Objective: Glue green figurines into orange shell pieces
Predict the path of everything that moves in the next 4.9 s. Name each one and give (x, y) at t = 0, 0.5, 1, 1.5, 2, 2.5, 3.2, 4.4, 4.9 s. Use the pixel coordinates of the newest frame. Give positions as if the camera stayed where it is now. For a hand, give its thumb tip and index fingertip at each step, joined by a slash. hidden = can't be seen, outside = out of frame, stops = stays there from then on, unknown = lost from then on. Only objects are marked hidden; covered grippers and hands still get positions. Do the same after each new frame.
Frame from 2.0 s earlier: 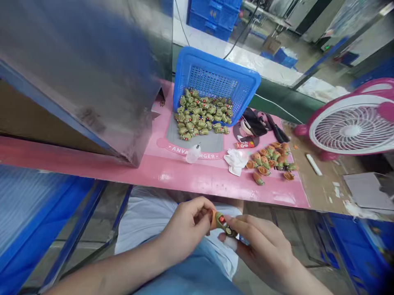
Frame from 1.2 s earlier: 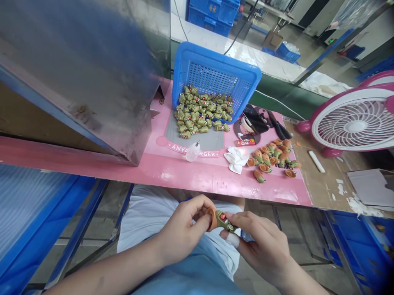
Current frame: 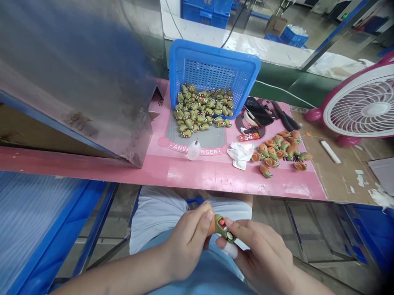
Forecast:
green figurine: (224, 229) (225, 231) (224, 208) (226, 212) (226, 211) (226, 212) (232, 223) (225, 205) (233, 204)
orange shell piece: (212, 225) (212, 226) (210, 207) (212, 211) (212, 202) (213, 202) (216, 213) (213, 198) (221, 198)
left hand: (213, 209)/(211, 234) (214, 212)/(211, 237) (202, 200)/(208, 199) (211, 205)/(212, 217) (216, 213)/(216, 196) (217, 213)/(217, 195) (218, 226)/(221, 203) (220, 209)/(216, 185) (208, 200)/(211, 185)
right hand: (224, 237)/(224, 222) (224, 239)/(223, 224) (222, 213)/(224, 205) (227, 219)/(223, 204) (227, 219)/(227, 210) (227, 218)/(228, 213) (231, 232)/(233, 222) (224, 209)/(229, 213) (238, 203)/(236, 211)

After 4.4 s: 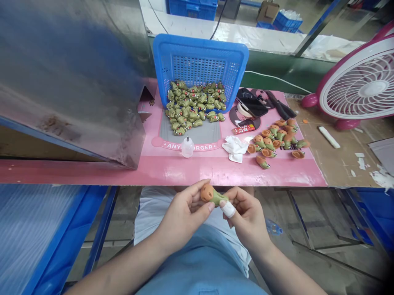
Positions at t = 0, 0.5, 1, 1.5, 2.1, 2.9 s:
green figurine: (220, 199) (227, 198) (219, 207) (222, 208) (226, 200) (223, 199)
orange shell piece: (207, 193) (216, 193) (208, 195) (209, 198) (211, 201) (213, 199)
left hand: (215, 203)/(211, 180) (202, 196)/(205, 181) (206, 194)/(212, 186) (205, 201)/(212, 193) (206, 212)/(215, 209) (211, 203)/(212, 209)
right hand: (218, 204)/(224, 207) (232, 196)/(231, 205) (218, 216)/(219, 207) (226, 216)/(223, 204) (234, 211)/(231, 196) (232, 208)/(226, 195)

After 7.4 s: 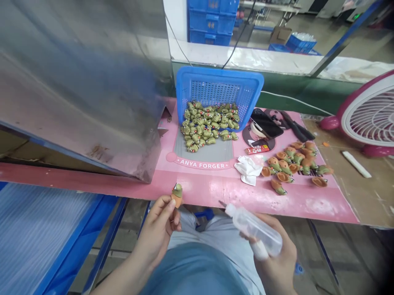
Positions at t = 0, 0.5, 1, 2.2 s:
green figurine: (177, 190) (187, 192) (221, 223) (240, 247)
orange shell piece: (176, 200) (173, 210) (201, 239) (230, 244)
clear glue bottle: (254, 229) (232, 173) (231, 176) (231, 176)
left hand: (179, 200)/(176, 206) (182, 199)/(180, 210) (210, 227)/(206, 236) (215, 268)/(229, 234)
right hand: (247, 232)/(251, 216) (225, 179)/(235, 169) (232, 233)/(236, 207) (243, 260)/(243, 243)

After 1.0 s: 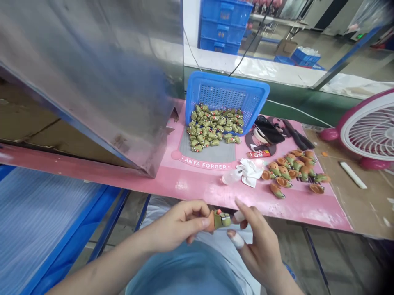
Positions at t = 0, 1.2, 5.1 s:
green figurine: (222, 219) (254, 233) (307, 199)
orange shell piece: (210, 221) (233, 228) (307, 193)
clear glue bottle: (231, 177) (231, 177) outside
left hand: (213, 220)/(208, 229) (217, 256)/(230, 227) (213, 235)/(212, 232)
right hand: (232, 228)/(238, 203) (242, 253)/(244, 235) (271, 294)/(260, 270)

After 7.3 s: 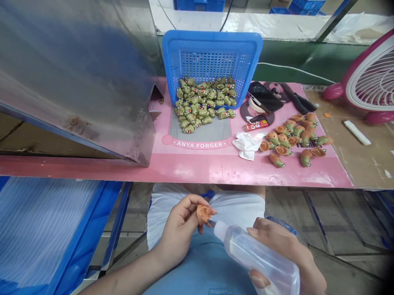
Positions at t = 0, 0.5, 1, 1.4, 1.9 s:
clear glue bottle: (257, 256) (263, 258) (261, 251) (261, 248) (254, 248)
right hand: (250, 270)/(249, 234) (261, 262)/(257, 235) (261, 255)/(258, 233) (262, 253)/(260, 230) (257, 250)/(258, 229)

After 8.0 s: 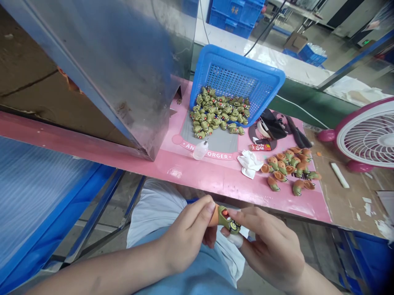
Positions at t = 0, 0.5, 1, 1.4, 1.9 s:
orange shell piece: (214, 216) (214, 210) (211, 197) (211, 198) (210, 193)
green figurine: (228, 220) (227, 214) (225, 199) (225, 200) (222, 195)
left hand: (215, 201)/(217, 228) (216, 196)/(215, 220) (213, 183)/(213, 208) (213, 185)/(213, 209) (212, 181)/(212, 203)
right hand: (231, 227)/(228, 216) (229, 219)/(227, 209) (227, 207)/(226, 197) (226, 207)/(225, 198) (225, 202)/(222, 192)

